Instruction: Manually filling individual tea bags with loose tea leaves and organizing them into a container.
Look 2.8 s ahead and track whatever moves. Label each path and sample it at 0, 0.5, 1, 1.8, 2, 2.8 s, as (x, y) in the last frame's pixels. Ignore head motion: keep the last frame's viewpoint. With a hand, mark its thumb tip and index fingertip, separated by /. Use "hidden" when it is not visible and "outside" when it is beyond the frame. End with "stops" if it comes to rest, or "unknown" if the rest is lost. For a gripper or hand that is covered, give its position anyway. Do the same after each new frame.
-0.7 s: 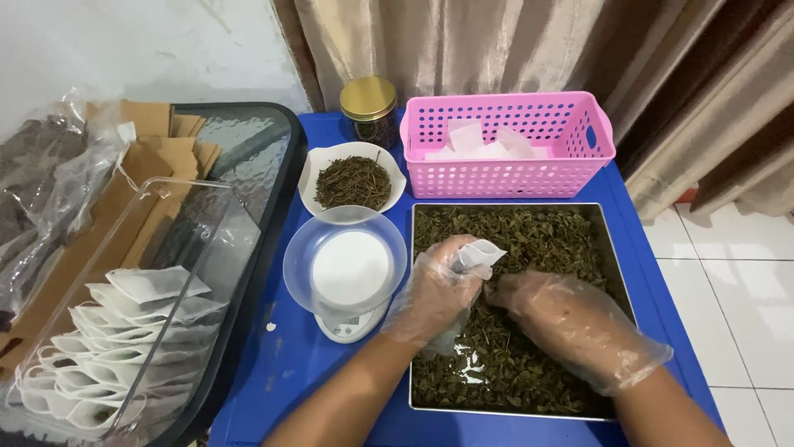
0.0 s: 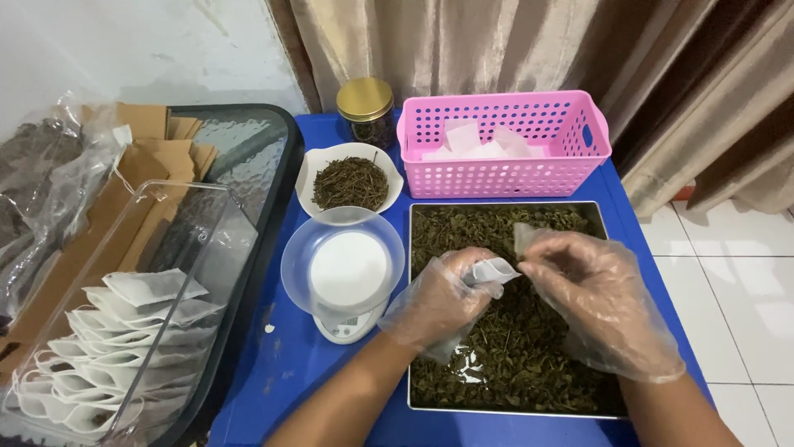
white tea bag: (490, 272) (491, 272) (492, 279) (485, 271) (482, 271) (473, 258)
left hand: (497, 288)/(502, 269) (501, 289)/(506, 269) (505, 294)/(508, 270) (493, 289)/(505, 273) (500, 290)/(505, 270) (483, 268)/(485, 249)
right hand: (523, 269)/(520, 264) (523, 268)/(509, 256) (514, 274)/(500, 266) (514, 273)/(502, 264) (497, 287)/(492, 267) (517, 312)/(514, 302)

